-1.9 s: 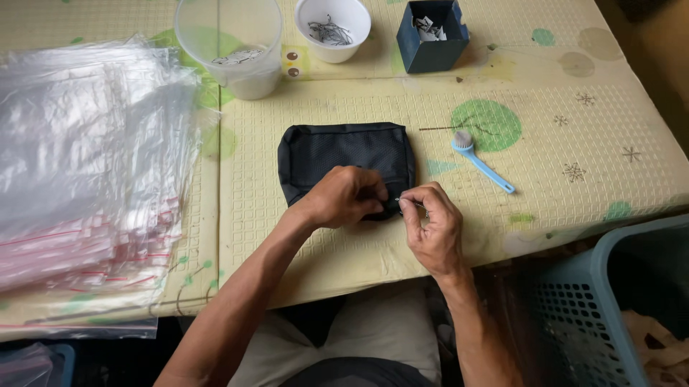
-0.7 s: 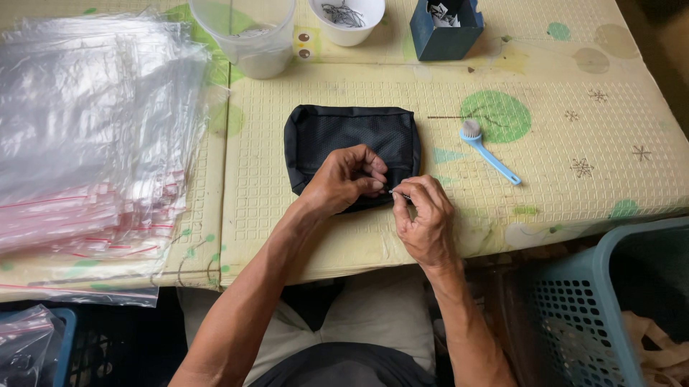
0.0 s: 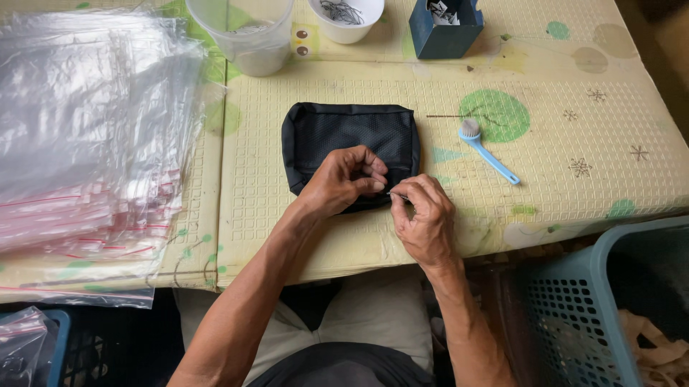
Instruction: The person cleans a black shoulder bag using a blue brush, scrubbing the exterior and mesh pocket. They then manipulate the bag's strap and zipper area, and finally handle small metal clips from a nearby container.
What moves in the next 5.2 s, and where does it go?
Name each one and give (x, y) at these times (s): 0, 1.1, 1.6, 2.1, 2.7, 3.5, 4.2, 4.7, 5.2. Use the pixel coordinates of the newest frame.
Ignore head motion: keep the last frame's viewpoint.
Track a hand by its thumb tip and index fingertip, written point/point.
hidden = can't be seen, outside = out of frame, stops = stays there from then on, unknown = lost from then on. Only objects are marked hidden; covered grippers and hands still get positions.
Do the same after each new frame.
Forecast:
small metal pin clip: (393, 193) (403, 197) (399, 200) (401, 196) (401, 194) (439, 191) (393, 205) (389, 207) (383, 209)
left hand: (383, 186)/(384, 173) (385, 200)/(390, 183) (370, 198)/(378, 184) (387, 211)/(386, 197) (385, 213)/(386, 196) (351, 207)/(358, 191) (369, 206)/(365, 188) (367, 204)/(364, 197) (366, 206)/(364, 201)
right hand: (396, 190)/(394, 194) (396, 190)/(395, 194) (393, 194)/(393, 197) (397, 192)/(395, 193) (405, 189)/(402, 188) (449, 186)/(445, 189) (394, 202)/(393, 202) (393, 205)/(389, 208) (388, 206)/(385, 210)

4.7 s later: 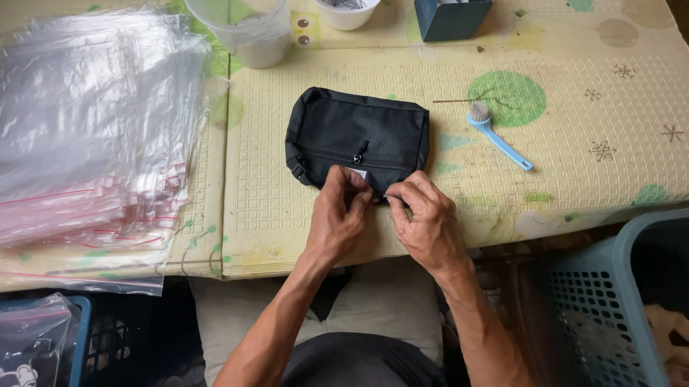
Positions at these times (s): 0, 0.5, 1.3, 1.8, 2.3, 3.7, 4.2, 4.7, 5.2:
left hand: (368, 193)/(364, 186) (366, 194)/(364, 190) (372, 199)/(367, 196) (369, 188)/(367, 176) (384, 199)/(379, 172) (383, 201)/(376, 176) (378, 195)/(373, 177) (377, 194)/(375, 179) (378, 194)/(377, 181)

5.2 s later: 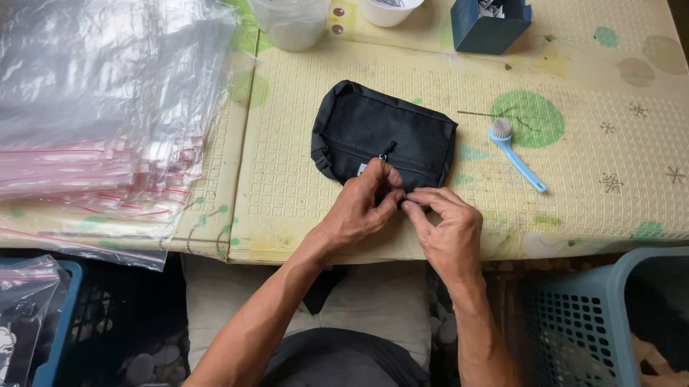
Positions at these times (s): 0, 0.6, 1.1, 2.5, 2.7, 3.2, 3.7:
left hand: (397, 195)/(398, 182) (400, 197)/(402, 182) (399, 195)/(400, 188) (375, 18)/outside outside outside outside
right hand: (404, 200)/(407, 198) (410, 199)/(408, 200) (411, 196)/(410, 197) stops

